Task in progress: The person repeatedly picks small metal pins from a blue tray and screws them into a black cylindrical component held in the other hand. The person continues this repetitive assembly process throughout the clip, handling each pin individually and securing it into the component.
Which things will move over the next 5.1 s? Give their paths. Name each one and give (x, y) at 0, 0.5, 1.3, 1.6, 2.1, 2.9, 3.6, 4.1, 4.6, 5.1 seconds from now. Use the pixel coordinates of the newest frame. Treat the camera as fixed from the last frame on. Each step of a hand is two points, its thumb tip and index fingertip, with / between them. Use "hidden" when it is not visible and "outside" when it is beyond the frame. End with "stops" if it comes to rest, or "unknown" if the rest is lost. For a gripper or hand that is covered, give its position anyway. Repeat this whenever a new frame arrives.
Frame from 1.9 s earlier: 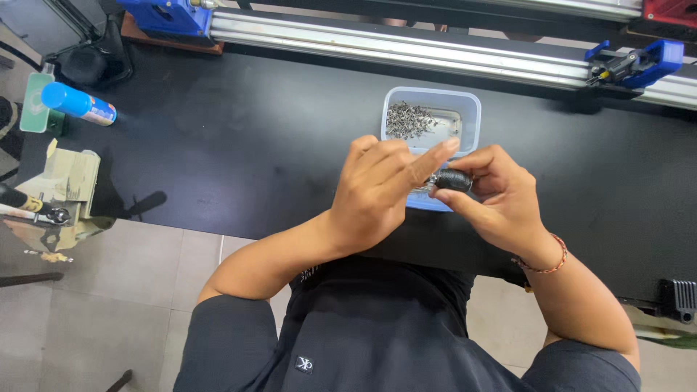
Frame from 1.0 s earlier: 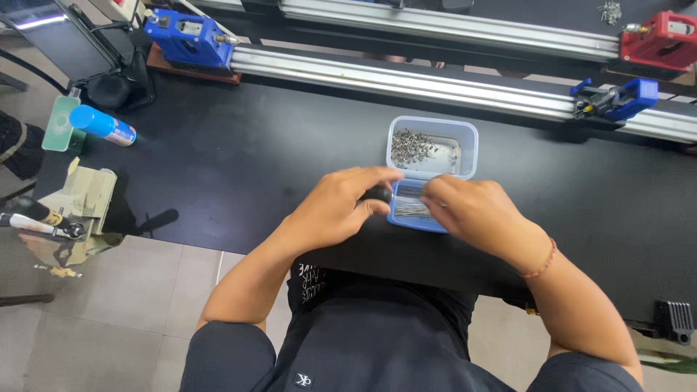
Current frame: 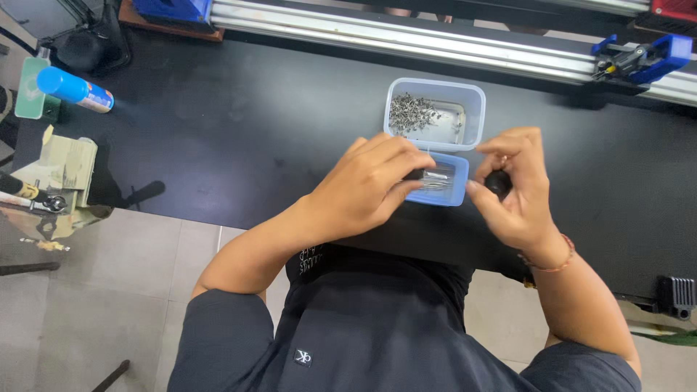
black handle with metal rod: (414, 174) (414, 166) (428, 169) (409, 156) (407, 156) (425, 169) (403, 143) (379, 150) (386, 173) (388, 182)
black oval twisting knob: (498, 183) (458, 171) (456, 170) (451, 166) (448, 166) (456, 173) (457, 159) (464, 167) (470, 175) (476, 183)
left hand: (421, 184)/(432, 166) (415, 170)/(424, 154) (434, 168)/(451, 144) (421, 159)/(440, 148) (404, 157)/(436, 151) (418, 163)/(450, 142) (412, 167)/(436, 97) (391, 166)/(401, 129) (396, 189)/(409, 160) (402, 197)/(410, 177)
right hand: (470, 176)/(479, 151) (457, 185)/(464, 165) (472, 154)/(454, 206) (463, 177)/(469, 140) (470, 159)/(463, 140) (474, 150)/(467, 213) (441, 167)/(456, 153) (436, 184)/(433, 186) (437, 176)/(443, 180) (444, 175)/(446, 174)

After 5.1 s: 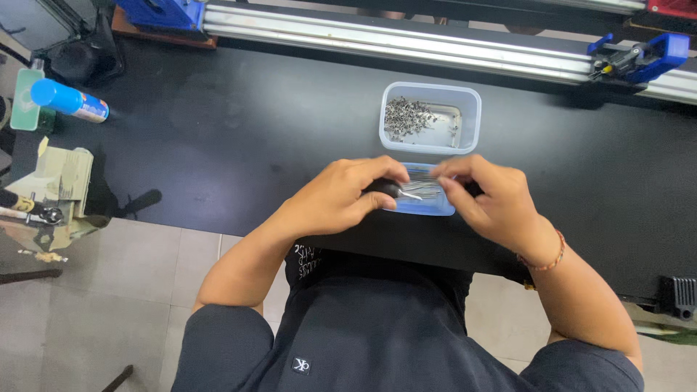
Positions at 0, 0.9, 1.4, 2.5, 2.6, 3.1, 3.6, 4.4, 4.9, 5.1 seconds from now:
black handle with metal rod: (383, 188) (414, 183) (416, 174) (423, 176) (427, 178) (422, 180) (422, 180) (360, 116) (363, 172) (368, 191)
black oval twisting knob: (473, 187) (493, 194) (445, 178) (454, 177) (455, 180) (454, 181) (453, 184) (476, 162) hidden hidden
thin metal pin: (427, 177) (427, 159) (425, 151) (437, 161) hidden hidden hidden hidden hidden hidden
left hand: (398, 204)/(406, 183) (418, 193)/(431, 174) (415, 178)/(423, 163) (424, 172)/(444, 138) (429, 174)/(454, 146) (419, 173)/(446, 136) (426, 180)/(450, 141) (351, 121)/(377, 78) (379, 188)/(390, 142) (381, 210)/(396, 178)
right hand: (440, 180)/(442, 179) (466, 189)/(473, 166) (457, 192)/(459, 171) (454, 183)/(455, 166) (474, 152)/(454, 211) (473, 159)/(463, 216) (471, 161)/(460, 219) (461, 164)/(469, 158) (424, 186)/(429, 188) (430, 182)/(436, 185)

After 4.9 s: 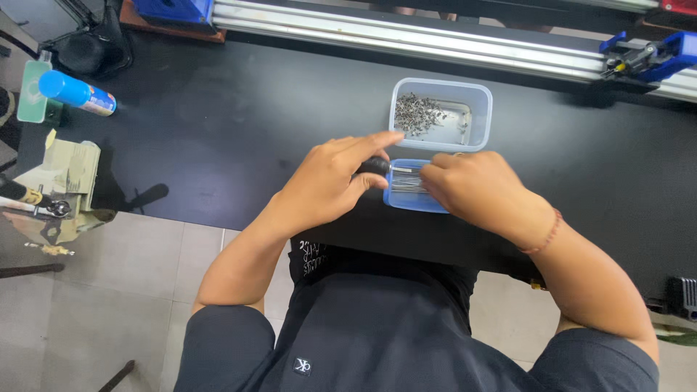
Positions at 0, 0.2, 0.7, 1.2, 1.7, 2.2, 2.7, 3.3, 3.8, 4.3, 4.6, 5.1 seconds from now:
black handle with metal rod: (374, 167) (379, 186) (409, 204) (421, 177) (425, 175) (428, 177) (431, 176) (429, 174) (430, 172) (433, 177) (405, 148) (378, 155)
black oval twisting knob: hidden hidden hidden (484, 190) (451, 176) (458, 178) (459, 177) (456, 178) (459, 176) (458, 180) (464, 168) hidden
thin metal pin: hidden (425, 182) (450, 185) (432, 152) (435, 152) (444, 161) hidden hidden (444, 160) hidden hidden hidden
left hand: (390, 183)/(401, 136) (391, 205)/(407, 173) (424, 220)/(431, 200) (421, 183)/(433, 165) (423, 180)/(436, 163) (430, 185)/(440, 162) (435, 174)/(455, 143) (433, 174)/(453, 136) (435, 177)/(451, 136) (439, 178)/(459, 140) (412, 167)/(439, 96) (393, 173)/(401, 123)
right hand: (433, 182)/(437, 184) (440, 178)/(446, 181) (459, 194)/(443, 198) (463, 207)/(461, 194) (455, 190)/(456, 169) (459, 190)/(448, 167) (450, 189)/(465, 158) (465, 171)/(458, 189) (461, 179)/(458, 176) (445, 190)/(460, 164) (447, 171)/(460, 157) (433, 184)/(430, 187)

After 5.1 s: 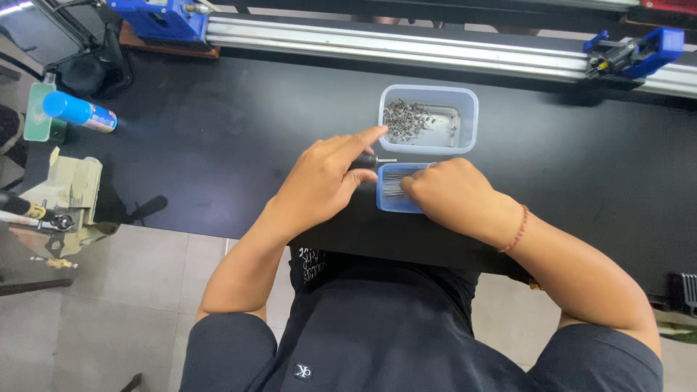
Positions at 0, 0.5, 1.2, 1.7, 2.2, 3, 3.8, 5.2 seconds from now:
black handle with metal rod: (365, 161) (388, 213) (403, 184) (404, 175) (407, 180) (421, 180) (400, 166) (373, 152)
black oval twisting knob: hidden hidden (482, 189) (446, 177) (439, 184) (451, 180) (446, 176) hidden
thin metal pin: hidden (424, 202) (415, 156) (410, 149) (420, 219) hidden hidden hidden
left hand: (380, 179)/(385, 130) (405, 239)/(411, 209) (408, 192)/(420, 174) (404, 177)/(412, 163) (411, 187)/(423, 165) (399, 169)/(445, 159) (399, 168)/(428, 164) (388, 169)/(396, 123)
right hand: (423, 188)/(421, 191) (426, 207)/(418, 217) (451, 185)/(459, 157) (450, 183)/(450, 168) (444, 204)/(435, 173) (467, 151)/(462, 214) (439, 209)/(455, 168) (422, 185)/(419, 189)

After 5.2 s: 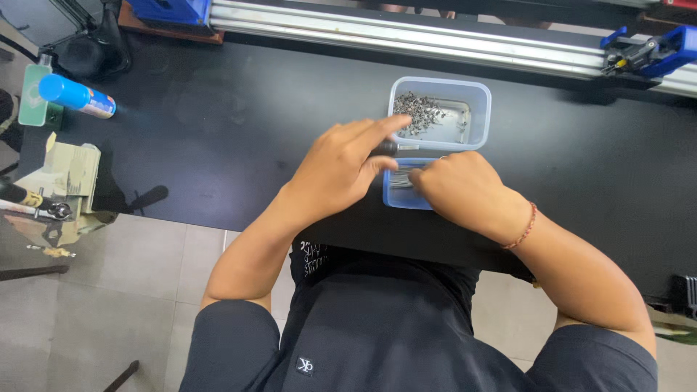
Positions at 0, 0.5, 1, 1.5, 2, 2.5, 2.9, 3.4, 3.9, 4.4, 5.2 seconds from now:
black handle with metal rod: (384, 147) (393, 204) (408, 199) (414, 180) (414, 173) (421, 177) (436, 172) (431, 173) (431, 173) (432, 171) (404, 139)
black oval twisting knob: hidden hidden hidden (491, 193) (461, 175) (445, 178) (463, 173) (459, 177) (460, 175) (461, 174) (474, 167)
thin metal pin: hidden (421, 203) (439, 188) (429, 155) (424, 147) (426, 194) (431, 184) (437, 172) (444, 159) hidden hidden
left hand: (399, 165)/(409, 117) (410, 218)/(419, 200) (421, 216)/(428, 196) (420, 189)/(430, 172) (416, 177)/(427, 162) (424, 182)/(434, 164) (436, 173)/(455, 150) (433, 167)/(451, 130) (438, 171)/(452, 128) (440, 171)/(455, 126) (404, 160)/(445, 105)
right hand: (430, 182)/(427, 185) (438, 211)/(425, 209) (450, 180)/(444, 190) (464, 190)/(468, 165) (459, 186)/(465, 173) (459, 187)/(444, 185) (482, 143)/(470, 214) (477, 165)/(467, 215) (472, 171)/(463, 188) (467, 172)/(458, 179) (455, 171)/(471, 161)

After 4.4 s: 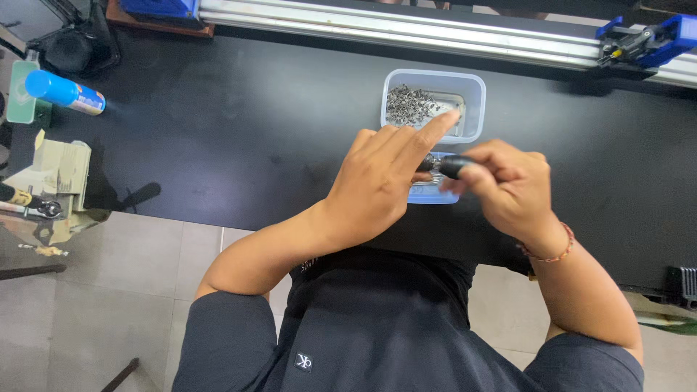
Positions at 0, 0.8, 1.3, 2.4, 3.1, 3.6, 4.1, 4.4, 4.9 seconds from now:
black handle with metal rod: (425, 164) (397, 132) (363, 150) (414, 190) (418, 168) (419, 168) (418, 166) (407, 158) (408, 159)
black oval twisting knob: (455, 167) (468, 159) hidden hidden (444, 171) (448, 170) stops
thin metal pin: hidden hidden hidden (436, 163) (426, 142) (431, 178) (433, 150) hidden hidden
left hand: (433, 164)/(448, 118) (398, 154)/(438, 97) (377, 154)/(385, 128) (426, 202)/(437, 182) (418, 174)/(428, 155) (427, 174)/(434, 146) (420, 162)/(433, 117) (405, 158)/(436, 154) (406, 158)/(434, 154)
right hand: (461, 165)/(453, 172) (449, 164)/(465, 154) (426, 173)/(425, 179) (445, 177)/(446, 161) (449, 184)/(451, 163) (461, 165)/(444, 183) (452, 177)/(456, 162) (472, 158)/(446, 149) (473, 153)/(449, 150)

